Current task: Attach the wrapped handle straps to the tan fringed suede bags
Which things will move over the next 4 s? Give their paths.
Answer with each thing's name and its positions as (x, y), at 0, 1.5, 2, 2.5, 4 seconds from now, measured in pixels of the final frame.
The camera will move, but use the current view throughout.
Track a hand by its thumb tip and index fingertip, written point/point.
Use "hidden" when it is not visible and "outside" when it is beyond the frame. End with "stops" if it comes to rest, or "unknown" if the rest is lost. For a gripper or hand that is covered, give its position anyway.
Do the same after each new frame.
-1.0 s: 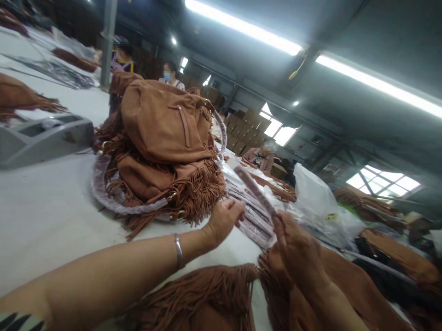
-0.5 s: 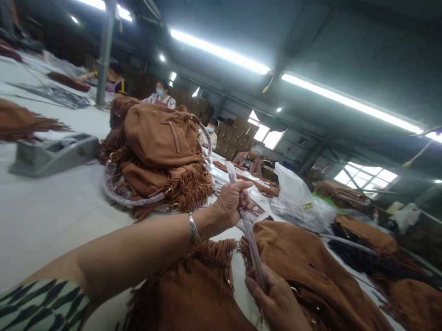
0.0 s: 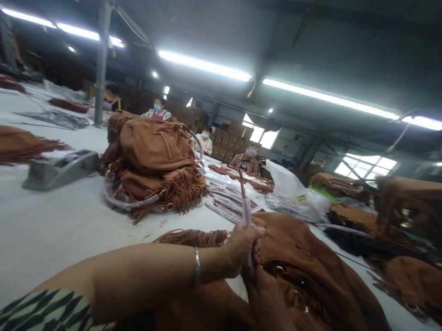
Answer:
plastic-wrapped handle strap: (247, 230) hidden hidden hidden (250, 301)
tan fringed suede bag: (200, 299) (200, 299) (200, 299) outside outside

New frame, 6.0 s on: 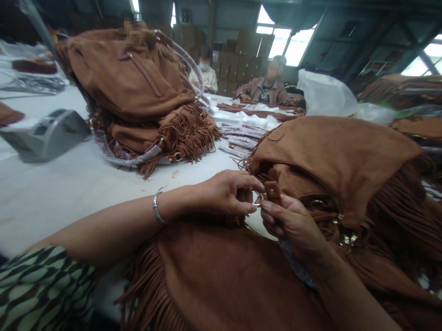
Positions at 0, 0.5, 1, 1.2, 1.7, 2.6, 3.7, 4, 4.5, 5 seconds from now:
plastic-wrapped handle strap: (291, 256) (287, 244) (287, 241) (282, 249) (286, 254) (284, 252) (290, 249) (296, 252) (289, 252) (290, 254)
tan fringed suede bag: (224, 276) (227, 274) (227, 273) (226, 273) (224, 275) (228, 276) (230, 281) (229, 280) (225, 283) (228, 288)
left hand: (254, 208)/(264, 195) (254, 204)/(254, 191) (252, 205)/(254, 193) (255, 204)/(254, 187) (253, 219)/(258, 203) (258, 217)/(247, 204) (256, 229)/(250, 210) (256, 228)/(248, 215) (245, 231)/(248, 221) (244, 235)/(247, 225)
right hand: (259, 200)/(264, 206) (266, 190)/(261, 201) (266, 188)/(261, 203) (254, 194)/(257, 201) (256, 198)/(256, 203) (255, 198)/(259, 208) (262, 201)/(266, 223) (265, 202)/(273, 222) (257, 205)/(266, 226) (257, 204)/(264, 231)

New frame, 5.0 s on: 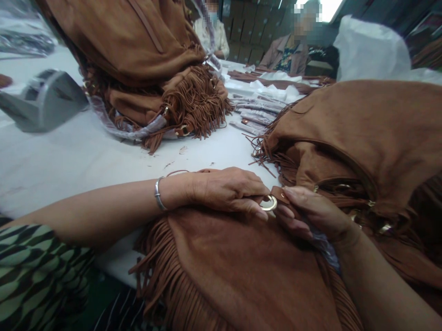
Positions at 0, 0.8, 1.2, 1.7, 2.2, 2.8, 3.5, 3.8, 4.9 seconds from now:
plastic-wrapped handle strap: (321, 243) (318, 240) (317, 242) (317, 243) (314, 243) (316, 247) (315, 246) (315, 246) (316, 251)
tan fringed suede bag: (240, 265) (244, 266) (246, 268) (245, 267) (245, 268) (244, 269) (244, 269) (244, 270) (244, 274)
left hand: (265, 219)/(267, 207) (263, 225)/(261, 209) (262, 229)/(260, 217) (263, 229)/(256, 220) (262, 231)/(254, 219) (260, 233)/(256, 220) (259, 233)/(273, 218) (260, 235)/(262, 218) (261, 238)/(261, 222)
right hand: (281, 186)/(288, 215) (277, 193)/(288, 209) (274, 198)/(282, 213) (273, 198)/(282, 213) (270, 200)/(277, 214) (271, 204)/(273, 215) (273, 205)/(284, 221) (272, 206)/(282, 221) (276, 211)/(281, 225)

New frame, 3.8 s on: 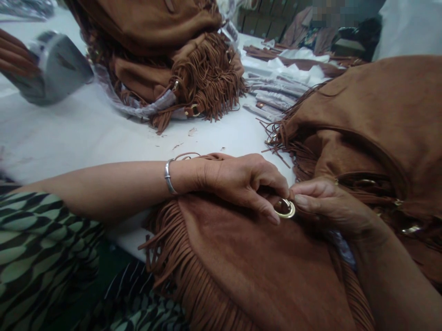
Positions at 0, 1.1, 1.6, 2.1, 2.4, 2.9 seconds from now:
plastic-wrapped handle strap: (338, 242) (341, 247) (340, 247) (344, 251) (350, 254) (346, 254)
tan fringed suede bag: (257, 257) (257, 262) (256, 261) (255, 263) stops
left hand: (278, 225)/(279, 208) (279, 228)/(278, 211) (285, 224)/(279, 207) (285, 223)/(284, 207) (284, 231)/(278, 211) (284, 232)/(288, 218)
right hand: (291, 196)/(299, 213) (297, 201)/(298, 217) (292, 196)/(293, 211) (296, 203)/(291, 214) (304, 206)/(301, 221) (300, 203)/(310, 222)

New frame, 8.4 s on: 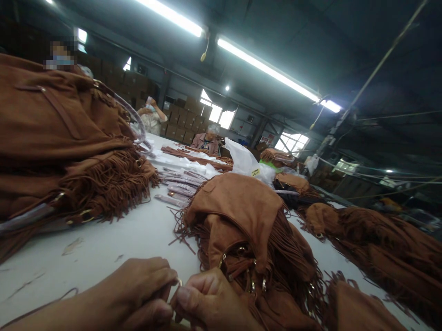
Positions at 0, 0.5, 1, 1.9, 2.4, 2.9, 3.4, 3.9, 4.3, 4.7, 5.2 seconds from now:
plastic-wrapped handle strap: (181, 313) (179, 313) (178, 322) outside (229, 302) outside (210, 275) (212, 264) (218, 266) (219, 257) (252, 256)
left hand: (171, 304)/(171, 297) (168, 315)/(183, 295) (169, 323)/(172, 306) (170, 303)/(173, 285) (170, 231)/(159, 245) (192, 222)/(188, 221) outside (218, 276)/(222, 292) unknown
right hand: (182, 289)/(185, 318) (185, 297)/(188, 325) (185, 304)/(196, 330) (185, 274)/(182, 305) (223, 277)/(220, 268) (188, 298)/(203, 302) (213, 260)/(217, 263) (219, 264)/(223, 270) outside outside (302, 249)/(297, 248)

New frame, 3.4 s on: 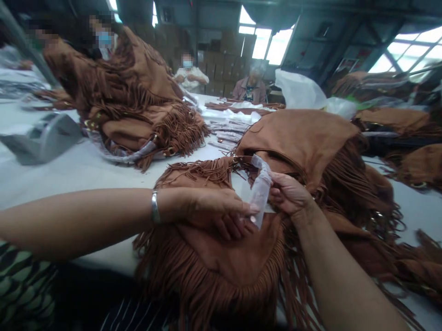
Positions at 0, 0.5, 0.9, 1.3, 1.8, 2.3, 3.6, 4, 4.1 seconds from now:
plastic-wrapped handle strap: (262, 180) (264, 177) (269, 169) (270, 173) (304, 178) (315, 186) (262, 170) (259, 172) (256, 172)
tan fringed suede bag: (218, 239) (218, 239) (218, 239) (218, 239) (230, 241) (244, 252) (207, 213) (206, 220) (205, 221)
left hand: (260, 207)/(251, 222) (269, 185)/(272, 192) unknown
right hand: (264, 174)/(268, 180) (270, 176)/(274, 185) (246, 205)/(232, 201) (245, 210)/(241, 211) (380, 169)/(370, 172) (378, 171)/(356, 170) (272, 185)/(272, 186) (267, 182)/(267, 188) (266, 182)/(267, 188)

